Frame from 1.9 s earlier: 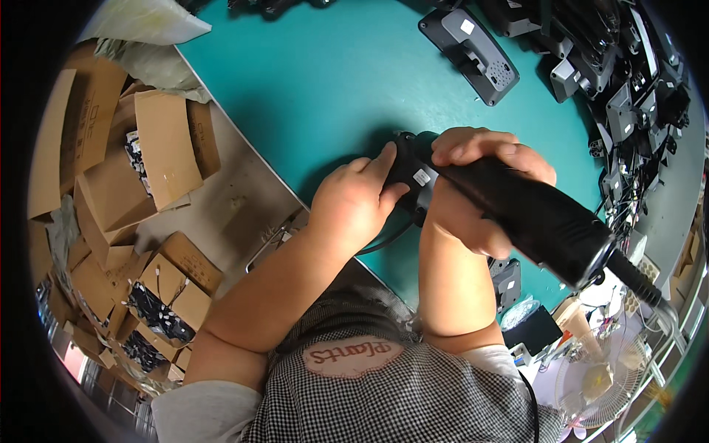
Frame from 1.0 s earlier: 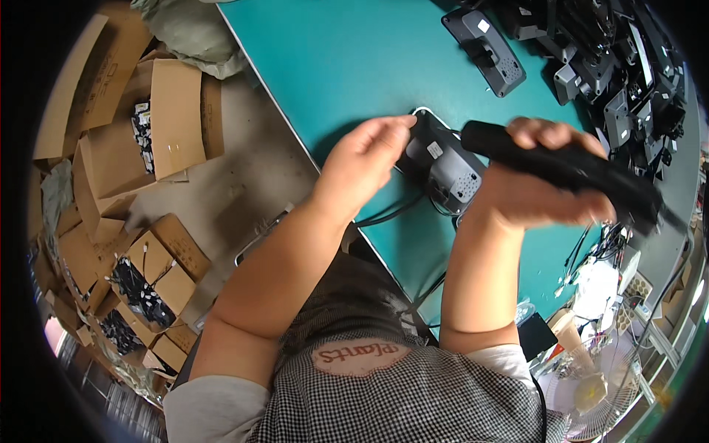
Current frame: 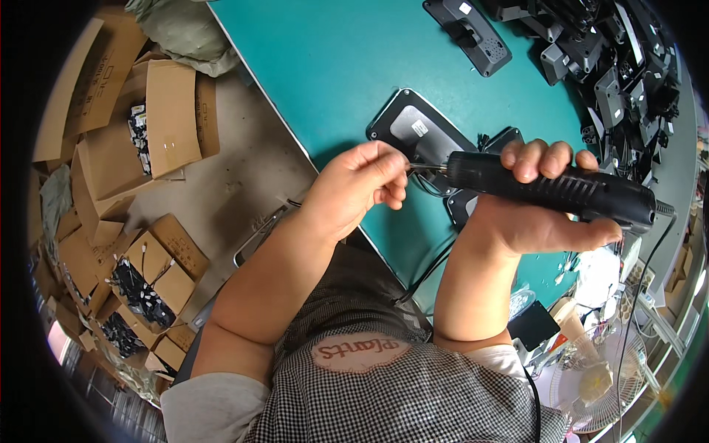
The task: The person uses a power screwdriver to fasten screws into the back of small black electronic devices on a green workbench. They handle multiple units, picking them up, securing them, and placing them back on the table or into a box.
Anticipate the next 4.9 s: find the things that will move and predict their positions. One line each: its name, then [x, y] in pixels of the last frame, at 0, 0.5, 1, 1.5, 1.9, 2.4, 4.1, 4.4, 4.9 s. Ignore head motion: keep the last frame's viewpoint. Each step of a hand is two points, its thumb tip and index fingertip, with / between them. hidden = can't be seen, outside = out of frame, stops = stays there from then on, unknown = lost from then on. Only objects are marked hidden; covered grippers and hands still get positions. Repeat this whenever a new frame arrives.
black electric screwdriver: [548, 188] [541, 196] [545, 191] [540, 190] [503, 181] [469, 171] [544, 362] [526, 379] [524, 374]
black monitor with silver rim: [427, 140] [427, 140] [427, 140] [427, 140] [417, 132] [417, 127] [524, 187] stops
left hand: [390, 153]/[403, 164] [339, 106]/[412, 114] [393, 154]/[413, 152] [400, 161]/[407, 174] [371, 113]/[381, 101] [393, 126]/[407, 120] [485, 251]/[481, 258] [529, 310]/[520, 304] [486, 252]/[501, 215]
right hand: [612, 255]/[596, 156] [605, 272]/[590, 161] [607, 262]/[590, 158] [606, 254]/[587, 155] [548, 265]/[538, 137] [466, 257]/[470, 118] [554, 380]/[550, 348] [531, 392]/[527, 364] [532, 386]/[530, 362]

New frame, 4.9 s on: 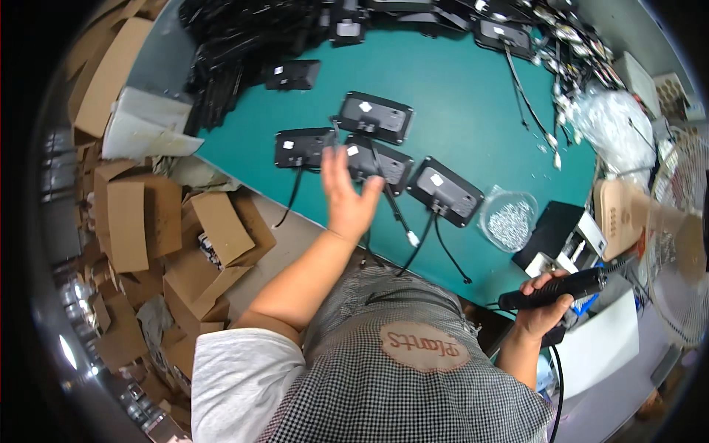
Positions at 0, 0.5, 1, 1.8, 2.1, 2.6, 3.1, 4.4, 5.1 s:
black electric screwdriver: [552, 290] [543, 280] [540, 284] [539, 293] [539, 300] [546, 312] [533, 285] hidden hidden
black monitor with silver rim: [374, 116] [374, 116] [374, 116] [377, 155] [384, 150] [406, 166] [379, 167] [235, 336] hidden
black monitor with cable: [305, 148] [293, 140] [336, 110] [355, 118] [360, 116] [357, 174] [329, 157] [238, 339] hidden
black monitor with cable: [378, 164] [378, 164] [378, 164] [378, 164] [379, 169] [395, 198] [401, 181] hidden hidden
black monitor with cable: [445, 192] [445, 192] [445, 192] [445, 192] [445, 192] [445, 192] [395, 233] hidden hidden
left hand: [376, 180]/[341, 148] [288, 151]/[289, 155] [381, 146]/[348, 135] [375, 212]/[353, 194] [376, 177]/[381, 181] [451, 234]/[419, 213] [374, 215]/[371, 211] [234, 349]/[241, 351] [208, 375]/[212, 380]
right hand: [570, 301]/[557, 271] [567, 290]/[551, 255] [560, 295]/[546, 261] [556, 303]/[544, 273] [554, 312]/[541, 280] [560, 324]/[546, 291] [552, 289]/[535, 260] [430, 110]/[431, 114] [313, 147]/[317, 152]

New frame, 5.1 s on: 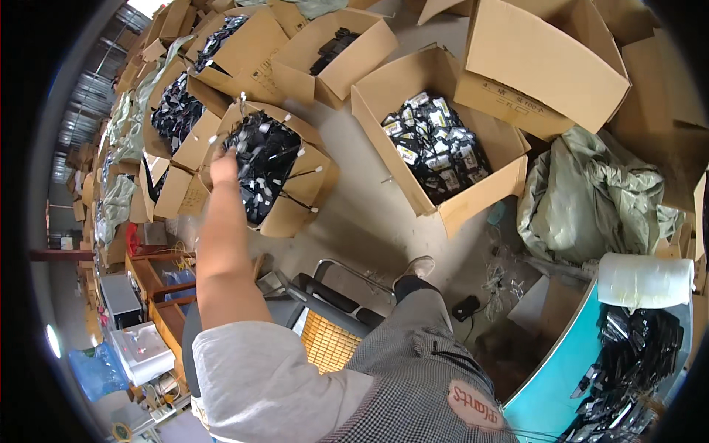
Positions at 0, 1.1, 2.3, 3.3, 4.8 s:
black electric screwdriver: hidden [508, 439] hidden hidden outside
black monitor with cable: [465, 308] [465, 308] [464, 311] [460, 325] outside
left hand: [237, 146]/[227, 145] [459, 342]/[456, 333] [463, 311]/[454, 302] [465, 325]/[457, 314] outside
right hand: [537, 403]/[533, 399] [519, 438]/[515, 435] [522, 432]/[516, 431] [520, 441]/[514, 440] outside

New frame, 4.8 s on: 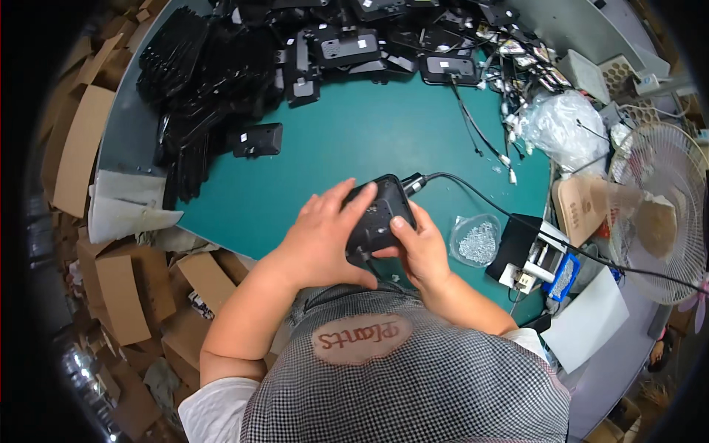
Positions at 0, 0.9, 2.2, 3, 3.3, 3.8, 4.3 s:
black monitor with cable: [377, 218] [299, 279] [337, 278] [332, 221] [336, 220] [341, 242] [333, 239]
left hand: [365, 282]/[369, 186] [321, 321]/[291, 255] [342, 320]/[325, 251] [327, 261]/[317, 200] [326, 252]/[324, 207] [330, 274]/[335, 228] [322, 252]/[318, 216]
right hand: [395, 218]/[392, 198] [332, 291]/[329, 204] [349, 330]/[360, 211] [345, 277]/[351, 268] [339, 279]/[346, 280] [360, 245]/[371, 216] [349, 245]/[362, 216]

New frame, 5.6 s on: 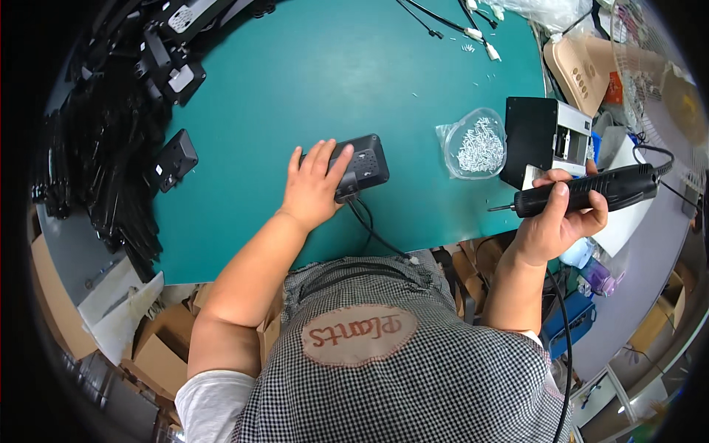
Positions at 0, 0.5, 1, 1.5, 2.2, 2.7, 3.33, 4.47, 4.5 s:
black electric screwdriver: [585, 193] [604, 203] [604, 220] [612, 217] [569, 201] [501, 190] [431, 147] [448, 155] [446, 156]
small handful of silver screws: hidden hidden hidden [482, 141] hidden hidden hidden [329, 180] [329, 181]
left hand: [345, 195]/[349, 149] [330, 204]/[346, 155] [476, 161]/[488, 149] [491, 139]/[486, 145] [405, 176]/[407, 186] [373, 187]/[379, 208] [349, 161]/[348, 152] [298, 153]/[342, 142] [298, 155]/[344, 144]
right hand: [560, 184]/[594, 191] [604, 202]/[617, 180] [611, 229]/[627, 201] [610, 220]/[622, 195] [623, 262]/[618, 168] [583, 244]/[547, 141] [473, 215]/[449, 110] [533, 205]/[463, 92] [532, 208]/[461, 94]

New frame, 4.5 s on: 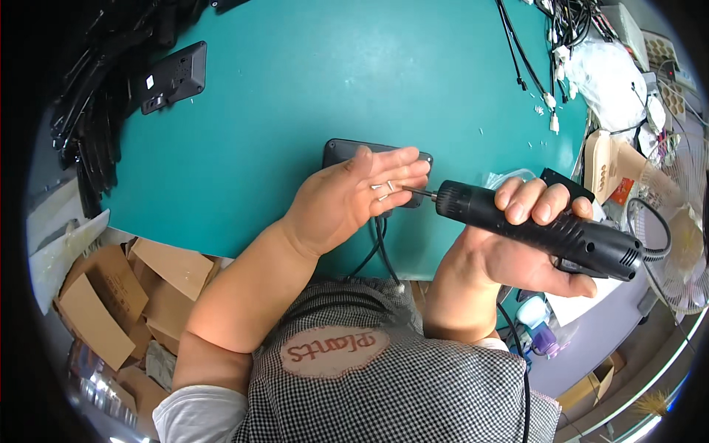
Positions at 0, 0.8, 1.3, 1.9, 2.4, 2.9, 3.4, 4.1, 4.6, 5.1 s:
black electric screwdriver: [538, 228] [531, 265] [507, 277] [484, 264] [498, 249] [483, 242] [483, 226] [430, 192] [366, 196] [453, 207]
black monitor with cable: [377, 172] [377, 172] [377, 175] [377, 174] [376, 172] [376, 172] [376, 172] [364, 175] [358, 176] [346, 190]
small handful of silver screws: [383, 190] hidden hidden hidden [350, 219] hidden hidden hidden hidden [305, 201]
left hand: [363, 144]/[412, 153] [412, 206]/[413, 224] [388, 178]/[384, 160] [384, 175]/[382, 162] [331, 170]/[383, 175] [350, 211]/[364, 211] [344, 213]/[351, 216] [336, 198]/[334, 166] [341, 202]/[340, 165] [283, 167]/[331, 160]
right hand: [588, 301]/[598, 196] [572, 326]/[588, 247] [524, 338]/[547, 256] [472, 317]/[497, 233] [565, 316]/[562, 218] [556, 314]/[539, 207] [567, 290]/[542, 188] [495, 286]/[462, 137] [384, 277]/[367, 137] [552, 289]/[504, 148]

